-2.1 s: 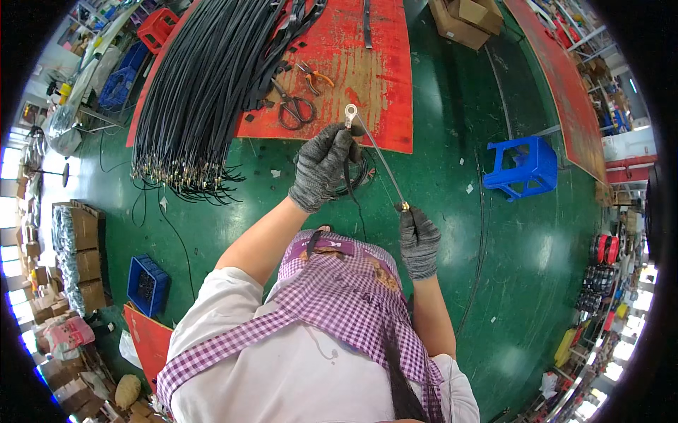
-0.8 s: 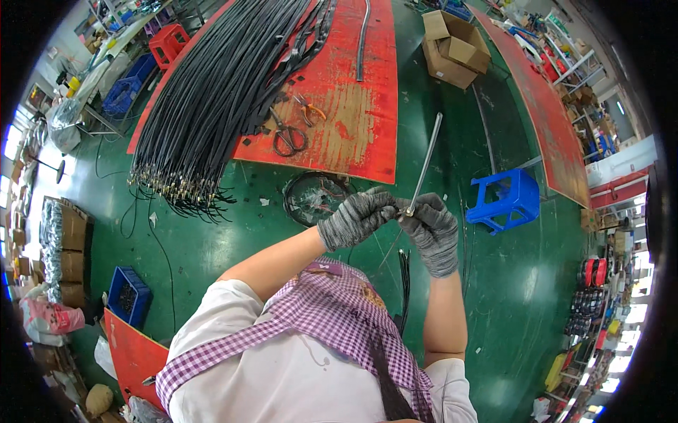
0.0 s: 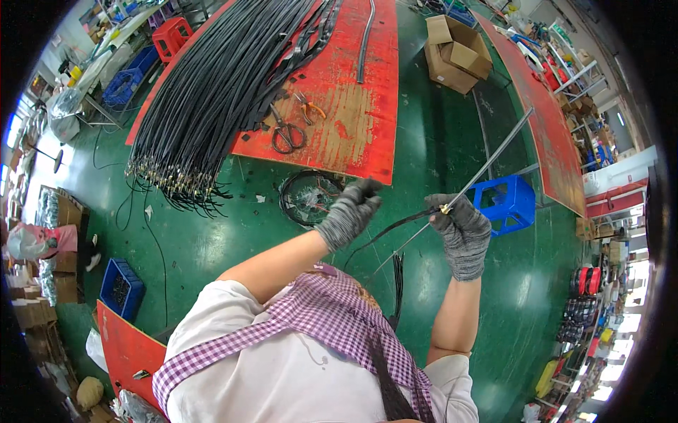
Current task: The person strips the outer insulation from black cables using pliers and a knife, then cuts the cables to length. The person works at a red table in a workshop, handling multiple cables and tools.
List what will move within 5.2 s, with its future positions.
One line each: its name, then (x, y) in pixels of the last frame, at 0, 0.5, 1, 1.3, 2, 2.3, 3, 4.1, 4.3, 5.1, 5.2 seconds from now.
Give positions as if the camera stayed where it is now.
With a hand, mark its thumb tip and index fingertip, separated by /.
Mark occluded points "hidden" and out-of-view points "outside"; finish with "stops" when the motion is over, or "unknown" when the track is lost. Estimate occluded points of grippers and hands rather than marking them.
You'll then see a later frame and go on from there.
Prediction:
cable with grey rod tip and brass fitting: (446, 208) (425, 199) (408, 203) (404, 204) (421, 190) (423, 197) (432, 201) (435, 211) (418, 212) (328, 155) (309, 147)
black cable with ring terminal: (413, 218) (397, 223) (382, 227) (379, 229) (396, 215) (398, 221) (414, 217) (401, 257) hidden hidden hidden
left hand: (376, 195)/(378, 185) (339, 196)/(340, 177) (330, 186)/(335, 182) (344, 191)/(349, 189) (390, 206)/(393, 198) (399, 206)/(400, 201) (404, 218)/(406, 208) (418, 234)/(428, 216) (402, 235)/(407, 217) (324, 171)/(330, 169) (304, 162)/(310, 161)
right hand: (433, 217)/(439, 205) (416, 206)/(419, 198) (398, 212)/(400, 203) (395, 212)/(397, 203) (414, 198)/(410, 193) (413, 205)/(410, 199) (421, 209)/(418, 199) (426, 220)/(420, 213) (413, 222)/(406, 213) (348, 147)/(345, 150) (362, 138)/(361, 144)

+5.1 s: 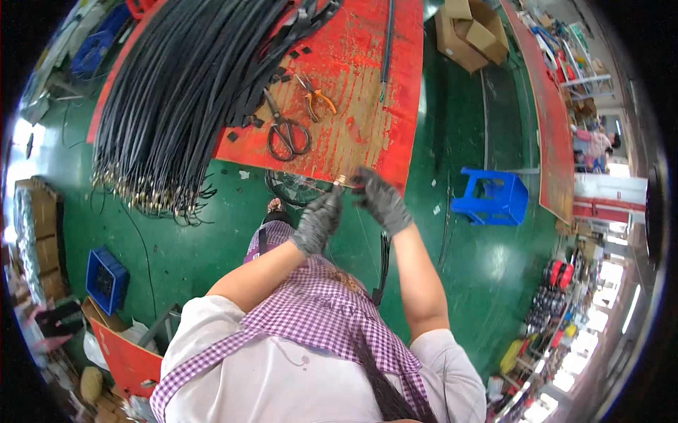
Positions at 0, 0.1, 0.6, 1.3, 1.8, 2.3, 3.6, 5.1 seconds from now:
cable with grey rod tip and brass fitting: (340, 181) (315, 165) (293, 153) (350, 155) (354, 154) (362, 147) (306, 205) (396, 203)
green pull cord loop: (382, 93) (382, 93) (364, 131) (353, 203) (365, 171) (375, 144) (334, 141) (394, 190)
left hand: (336, 203)/(342, 199) (309, 188)/(316, 186) (287, 164)/(293, 172) (344, 164)/(349, 169) (356, 170)/(360, 171) (358, 159)/(361, 165) (295, 217)/(297, 226) (383, 211)/(386, 201)
right hand: (368, 178)/(362, 175) (380, 151)/(375, 155) (375, 126)/(375, 132) (348, 238)/(334, 227) (373, 199)/(374, 191) (366, 161)/(366, 159) (332, 156)/(328, 146) (392, 213)/(385, 200)

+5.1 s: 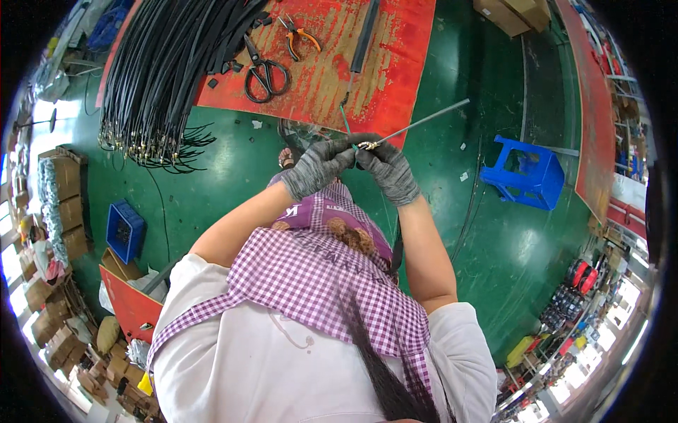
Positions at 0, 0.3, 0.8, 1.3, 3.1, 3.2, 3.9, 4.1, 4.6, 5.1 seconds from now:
cable with grey rod tip and brass fitting: (370, 146) (373, 158) (380, 170) (385, 174) (343, 84) (343, 82) (346, 70) (345, 51) (356, 57) (355, 42)
green pull cord loop: (346, 123) (352, 129) (362, 146) (375, 146) (326, 84) (326, 82) hidden hidden hidden hidden
long black sleeve tube: (364, 37) (364, 37) (364, 37) (364, 37) (362, 20) (363, 19) (358, 15) (355, 20) (367, 14) (368, 4)
left hand: (351, 155)/(361, 145) (356, 167)/(369, 151) (355, 191)/(366, 174) (318, 185)/(325, 172) (363, 26)/(355, 40) (365, 26)/(356, 40) (362, 20)/(356, 34) outside/(361, 11) (376, 14)/(366, 26) outside/(368, 9)
right hand: (361, 158)/(355, 141) (363, 168)/(356, 155) (366, 186)/(372, 149) (375, 187)/(364, 187) (338, 91)/(328, 101) (339, 88)/(328, 98) (338, 74)/(336, 83) (337, 60)/(335, 69) (351, 64)/(355, 69) (347, 47)/(353, 53)

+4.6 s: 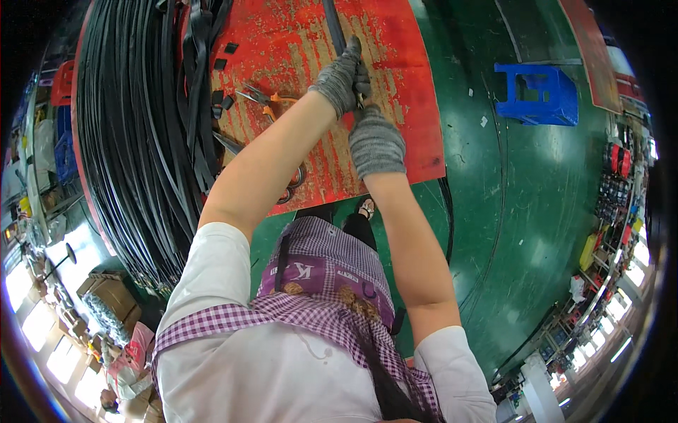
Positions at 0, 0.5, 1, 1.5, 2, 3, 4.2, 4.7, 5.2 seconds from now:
cable with grey rod tip and brass fitting: (360, 104) (353, 90) (367, 110) (370, 127) (369, 149) (354, 174) (372, 173) (373, 162) (374, 167)
long black sleeve tube: (336, 32) (323, 15) (341, 34) (345, 33) (340, 45) (341, 29) (348, 24) (338, 39) (351, 53)
orange-handled pliers: (269, 102) (269, 102) (269, 102) (269, 102) (269, 102) (269, 102) (269, 102) (269, 102) (286, 109)
left hand: (356, 36)/(352, 59) (333, 11)/(339, 31) (364, 44)/(370, 63) (362, 53)/(372, 69) (365, 84)/(371, 93) (347, 48)/(357, 67) (364, 46)/(377, 64) (365, 82)/(371, 86) (377, 125)/(378, 116)
right hand: (359, 118)/(365, 117) (348, 105)/(355, 104) (366, 123)/(370, 126) (358, 126)/(367, 131) (371, 169)/(368, 160) (361, 124)/(352, 138) (374, 99)/(373, 113) (359, 144)/(362, 138) (298, 125)/(305, 104)

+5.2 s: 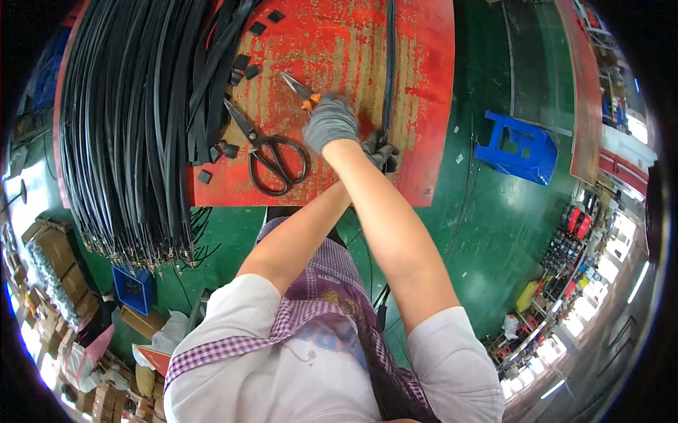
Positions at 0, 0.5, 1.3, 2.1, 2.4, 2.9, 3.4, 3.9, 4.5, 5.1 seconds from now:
cable with grey rod tip and brass fitting: (376, 183) (374, 187) (349, 204) (351, 216) (341, 206) (350, 201) (340, 207) (349, 209) (357, 188) (355, 196)
long black sleeve tube: (390, 69) (395, 85) (364, 113) (379, 132) (379, 141) (377, 153) (374, 146) (377, 144) (379, 144) (378, 127)
orange-handled pliers: (310, 99) (394, 185) (362, 205) (372, 212) (369, 202) (373, 197) (367, 200) (368, 199) (373, 215) (367, 199)
left hand: (390, 145)/(391, 136) (388, 150)/(386, 128) (348, 204)/(350, 187) (340, 231)/(340, 223) (332, 224)/(321, 203) (353, 213)/(347, 211) (343, 230)/(336, 229) (344, 221)/(340, 203) (356, 196)/(351, 191) (350, 211)/(344, 199)
right hand: (316, 120)/(329, 101) (394, 210)/(379, 190) (356, 223)/(354, 218) (361, 223)/(361, 219) (360, 210)/(359, 211) (359, 203)/(357, 208) (359, 209)/(358, 210) (358, 210)/(357, 209) (371, 230)/(360, 221) (357, 208)/(357, 205)

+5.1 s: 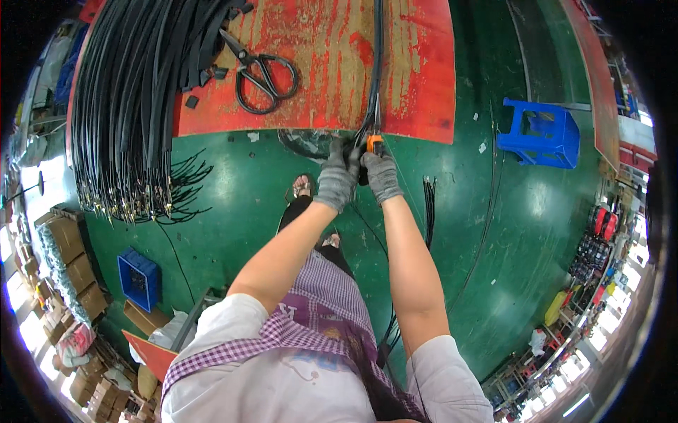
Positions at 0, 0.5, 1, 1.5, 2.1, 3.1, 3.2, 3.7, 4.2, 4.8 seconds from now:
cable with grey rod tip and brass fitting: (360, 135) (350, 152) (346, 141) (333, 136) hidden hidden hidden hidden hidden hidden
long black sleeve tube: (377, 58) (383, 30) outside (372, 9) outside (368, 1) (369, 4) (381, 0) (381, 18) (377, 11)
orange-handled pliers: (375, 140) (373, 136) (361, 131) (356, 129) (365, 92) (383, 91) (379, 95) (392, 94) (389, 111) (374, 118)
left hand: (355, 153)/(348, 141) (344, 182)/(345, 172) (339, 172)/(339, 171) (331, 156)/(326, 146) (368, 9)/(377, 15) (371, 7)/(379, 17) (372, 7)/(380, 17) (391, 32)/(398, 43) (388, 43)/(393, 51) (373, 4)/(374, 15)
right hand: (364, 152)/(364, 152) (360, 149)/(358, 154) (349, 144)/(345, 149) (354, 150)/(355, 150) (356, 117)/(354, 118) (383, 116)/(370, 103) (375, 119)/(366, 108) (398, 116)/(371, 101) (396, 137)/(377, 117) (370, 140)/(365, 129)

